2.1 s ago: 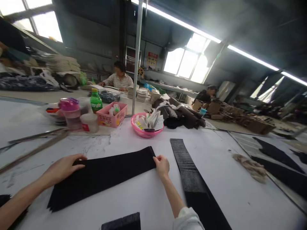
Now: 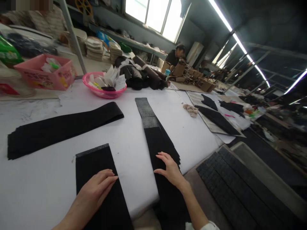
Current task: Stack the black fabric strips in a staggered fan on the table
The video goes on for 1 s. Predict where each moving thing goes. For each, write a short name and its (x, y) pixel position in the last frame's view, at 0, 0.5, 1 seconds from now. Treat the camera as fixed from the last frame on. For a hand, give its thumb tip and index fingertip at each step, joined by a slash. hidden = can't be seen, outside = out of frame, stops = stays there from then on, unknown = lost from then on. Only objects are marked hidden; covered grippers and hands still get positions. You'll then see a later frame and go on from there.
right hand: (156, 171)/(156, 156) (169, 215)/(162, 186) (175, 191)/(177, 197)

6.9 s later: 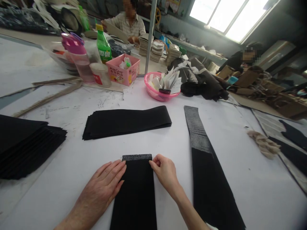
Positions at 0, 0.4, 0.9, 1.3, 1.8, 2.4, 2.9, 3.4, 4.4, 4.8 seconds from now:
black fabric strip with gray end: (135, 197) (135, 196) (135, 196) (135, 196) (135, 197) (135, 203) (135, 207) (134, 206) (134, 209) (134, 210)
left hand: (121, 179)/(128, 167) (120, 179)/(128, 167) (120, 179)/(128, 166) (120, 179)/(128, 166) (119, 178)/(128, 166) (121, 171)/(133, 163) (125, 169)/(136, 160) (128, 163)/(131, 161) (130, 160)/(130, 159) (127, 161)/(128, 164)
right hand: (153, 161)/(155, 166) (153, 161)/(154, 166) (153, 159)/(154, 165) (153, 159)/(154, 165) (153, 159)/(154, 165) (153, 160)/(155, 163) (151, 155)/(153, 156) (140, 161)/(142, 155) (142, 159)/(138, 157) (141, 159)/(136, 159)

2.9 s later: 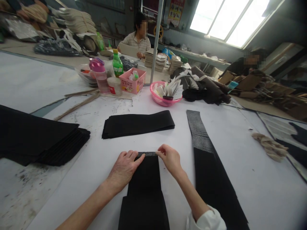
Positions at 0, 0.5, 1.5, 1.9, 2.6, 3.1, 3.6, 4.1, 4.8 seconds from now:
left hand: (136, 162)/(145, 155) (138, 157)/(141, 156) (140, 155)/(140, 154) (138, 156)/(139, 158) (137, 156)/(140, 154) (136, 158)/(141, 156) (136, 158)/(140, 154) (134, 160)/(139, 155) (135, 162)/(143, 155)
right hand: (157, 152)/(159, 152) (148, 157)/(150, 152) (149, 155)/(147, 154) (149, 154)/(145, 155) (152, 154)/(144, 154) (152, 155)/(144, 154) stops

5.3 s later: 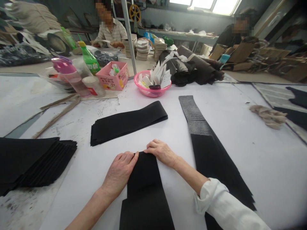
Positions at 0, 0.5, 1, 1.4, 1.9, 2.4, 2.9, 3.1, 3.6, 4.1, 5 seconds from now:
left hand: (132, 162)/(139, 154) (135, 161)/(142, 152) (135, 160)/(145, 151) (139, 159)/(147, 151) (139, 158)/(149, 150) (141, 158)/(150, 151) (140, 159)/(147, 150) (133, 161)/(140, 152) (123, 165)/(130, 155) (130, 161)/(137, 153) (126, 165)/(132, 156)
right hand: (148, 152)/(145, 153) (148, 153)/(146, 153) (152, 152)/(149, 152) (153, 152)/(150, 152) (155, 152)/(152, 151) (159, 150)/(152, 149) (156, 154)/(150, 149) (157, 153)/(151, 149) (157, 152)/(150, 149) (152, 155)/(145, 149) (161, 149)/(153, 147)

